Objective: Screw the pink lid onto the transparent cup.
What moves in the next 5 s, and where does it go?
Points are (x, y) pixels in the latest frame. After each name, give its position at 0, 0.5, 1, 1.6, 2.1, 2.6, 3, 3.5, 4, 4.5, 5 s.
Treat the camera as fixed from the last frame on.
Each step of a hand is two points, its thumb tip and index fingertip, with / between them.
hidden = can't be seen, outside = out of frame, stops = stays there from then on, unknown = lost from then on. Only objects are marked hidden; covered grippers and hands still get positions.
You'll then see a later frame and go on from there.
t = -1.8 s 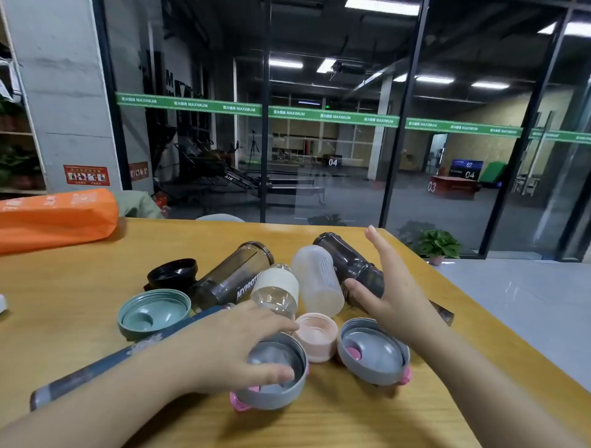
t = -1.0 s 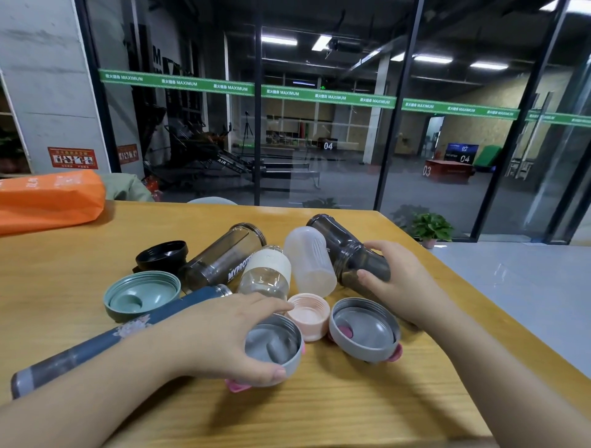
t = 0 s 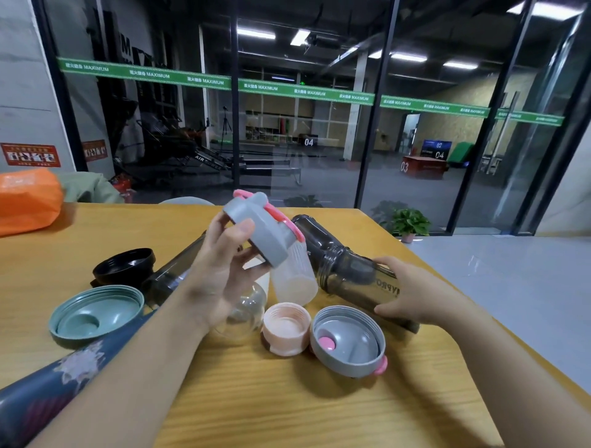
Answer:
grey shaker lid with pink flip cap: (263, 226) (238, 212) (221, 209) (237, 222) (232, 232) (238, 230) (236, 231) (236, 232) (230, 233) (224, 224) (224, 229)
smoky transparent shaker cup: (369, 286) (352, 221) (322, 226) (311, 235) (305, 242) (305, 244) (302, 247) (302, 246) (298, 245) (301, 234) (301, 237)
left hand: (260, 231)/(264, 206) (232, 216)/(239, 201) (212, 216)/(218, 208) (253, 249)/(210, 215) (255, 253)/(230, 215) (261, 244)/(225, 201) (257, 238)/(220, 222) (257, 248)/(219, 220) (259, 239)/(223, 216) (256, 253)/(218, 206) (248, 254)/(231, 212)
right hand: (374, 308)/(371, 256) (361, 261)/(366, 203) (335, 269)/(341, 210) (322, 278)/(321, 214) (319, 283)/(313, 222) (314, 280)/(308, 224) (312, 287)/(305, 225) (312, 279)/(306, 223) (308, 276)/(304, 224) (332, 239)/(331, 213) (335, 247)/(321, 228)

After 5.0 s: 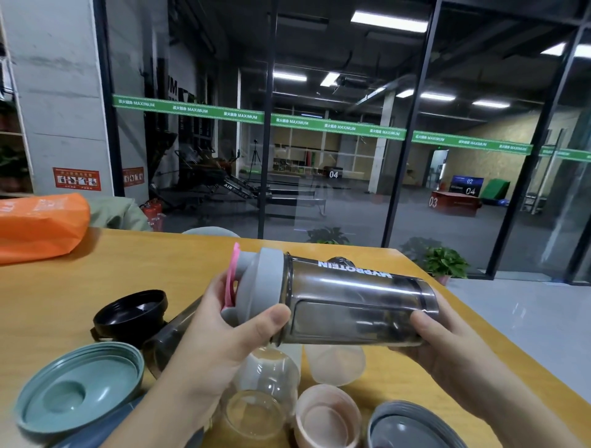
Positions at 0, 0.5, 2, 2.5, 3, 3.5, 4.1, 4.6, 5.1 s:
grey shaker lid with pink flip cap: (258, 289) (247, 286) (276, 296) (266, 304) (257, 301) (260, 302) (248, 298) stops
smoky transparent shaker cup: (358, 303) (350, 303) (370, 316) (371, 317) (362, 307) (361, 313) (353, 309) stops
left hand: (292, 337)/(265, 260) (276, 312)/(260, 268) (310, 363)/(275, 266) (302, 347)/(262, 279) (302, 356)/(272, 252) (301, 354)/(271, 260) (279, 315)/(262, 266) (267, 304)/(258, 267) (268, 309)/(255, 264)
right hand: (412, 326)/(379, 286) (396, 336)/(378, 283) (443, 330)/(376, 314) (430, 346)/(392, 294) (446, 337)/(386, 280) (422, 319)/(375, 312) (418, 359)/(384, 285) (417, 356)/(376, 306) (433, 340)/(370, 314)

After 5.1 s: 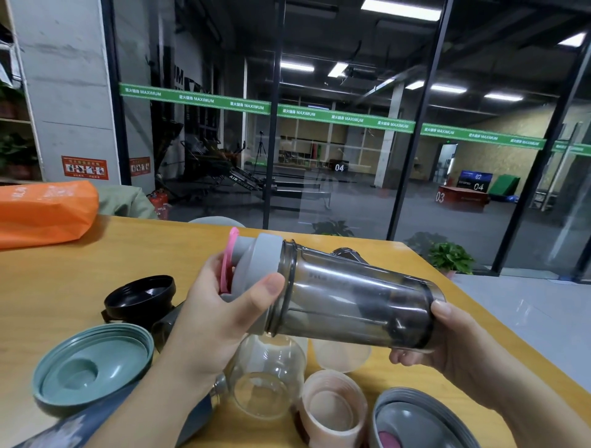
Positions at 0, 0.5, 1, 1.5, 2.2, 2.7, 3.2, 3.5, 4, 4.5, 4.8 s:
smoky transparent shaker cup: (360, 297) (370, 299) (377, 299) (356, 288) (359, 295) (356, 298) (352, 294) (356, 295) (359, 298) (353, 294) (357, 296)
left hand: (278, 292)/(264, 250) (291, 299)/(272, 251) (306, 310)/(277, 252) (271, 278)/(259, 252) (283, 285)/(263, 253) (284, 296)/(262, 253) (268, 276)/(261, 258) (275, 278)/(260, 254) (285, 290)/(264, 251) (269, 275)/(260, 253) (272, 280)/(264, 255)
right hand: (441, 327)/(377, 302) (415, 343)/(394, 285) (410, 340)/(403, 273) (408, 342)/(406, 255) (419, 316)/(391, 283) (407, 287)/(375, 303) (411, 347)/(401, 266) (420, 324)/(392, 278) (430, 299)/(371, 307) (398, 351)/(400, 269) (413, 351)/(397, 270)

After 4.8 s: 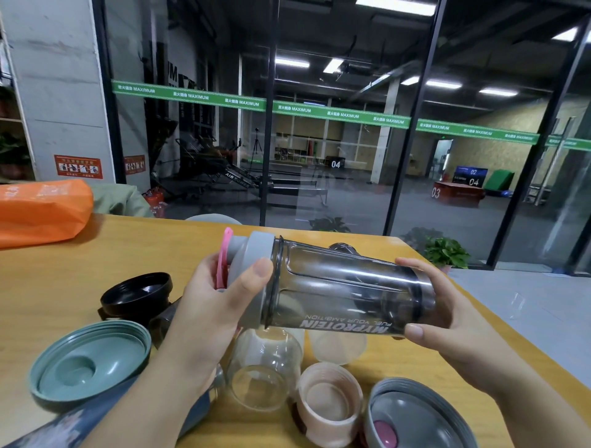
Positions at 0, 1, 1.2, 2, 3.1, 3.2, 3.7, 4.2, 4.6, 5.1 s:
grey shaker lid with pink flip cap: (248, 274) (259, 273) (243, 269) (244, 275) (264, 272) (255, 268) (243, 272) (248, 277) (259, 278) (269, 279)
smoky transparent shaker cup: (352, 289) (352, 293) (345, 280) (346, 288) (354, 293) (350, 285) (347, 281) (353, 291) (362, 293) (362, 296)
left hand: (267, 274)/(259, 250) (285, 300)/(263, 245) (264, 269)/(252, 244) (263, 259)/(261, 251) (291, 312)/(260, 241) (283, 301)/(254, 240) (259, 266)/(252, 251) (267, 260)/(263, 251) (282, 275)/(264, 248) (300, 311)/(267, 251)
right hand: (406, 341)/(391, 262) (403, 281)/(370, 298) (392, 341)/(398, 242) (377, 359)/(398, 265) (386, 290)/(362, 309) (399, 297)/(367, 286) (385, 336)/(405, 241) (396, 343)/(402, 261) (421, 325)/(391, 284) (391, 299)/(386, 326)

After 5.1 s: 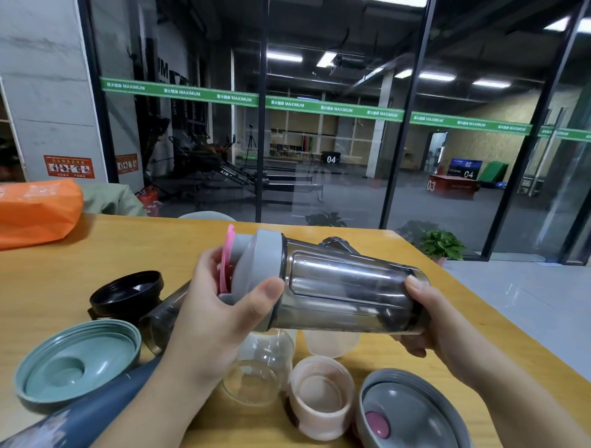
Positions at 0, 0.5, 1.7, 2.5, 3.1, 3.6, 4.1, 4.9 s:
grey shaker lid with pink flip cap: (254, 273) (246, 277) (264, 269) (328, 261) (400, 191) (407, 201) (406, 205) (407, 208)
smoky transparent shaker cup: (353, 289) (351, 290) (361, 276) (411, 281) (418, 229) (403, 248) (398, 249) (398, 250)
left hand: (283, 305)/(254, 246) (266, 271)/(254, 250) (300, 329)/(255, 240) (334, 353)/(283, 226) (280, 307)/(303, 304) (296, 318)/(309, 312) (288, 315)/(310, 312) (284, 311)/(304, 309)
right hand: (381, 291)/(377, 318) (391, 326)/(391, 257) (362, 324)/(396, 233) (369, 305)/(397, 244) (391, 251)/(428, 215) (383, 255)/(419, 235) (378, 261)/(413, 251) (378, 262)/(409, 255)

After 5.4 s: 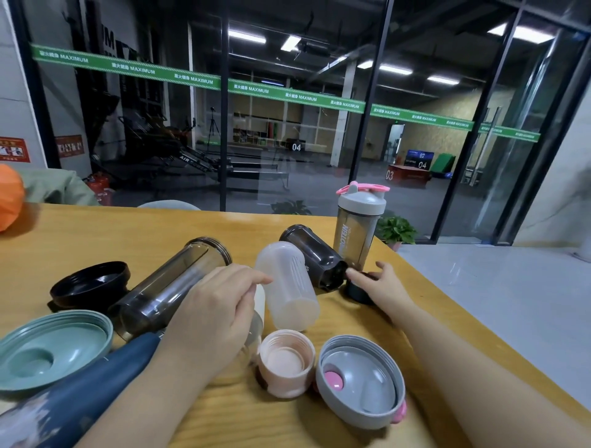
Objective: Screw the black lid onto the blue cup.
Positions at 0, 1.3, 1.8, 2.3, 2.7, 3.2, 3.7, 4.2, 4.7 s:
small black thermos lid: (361, 289) (338, 298) (321, 308) (317, 310) (354, 295) (378, 244) (340, 249) (330, 267) (327, 268)
blue thermos bottle: (55, 403) outside outside outside (100, 349) (226, 242) (208, 260) (212, 265) (210, 268)
left hand: (250, 285)/(270, 282) (191, 404)/(154, 314) (123, 413)/(96, 368) (131, 408)/(98, 343) (162, 364)/(153, 278) (241, 262)/(265, 209) (222, 278)/(237, 228) (227, 288)/(246, 236) (224, 299)/(248, 241)
right hand: (346, 269)/(377, 260) (312, 300)/(340, 252) (292, 327)/(331, 273) (286, 329)/(329, 272) (331, 285)/(352, 260) (373, 250)/(372, 220) (331, 268)/(337, 223) (319, 300)/(324, 248) (318, 301)/(323, 246)

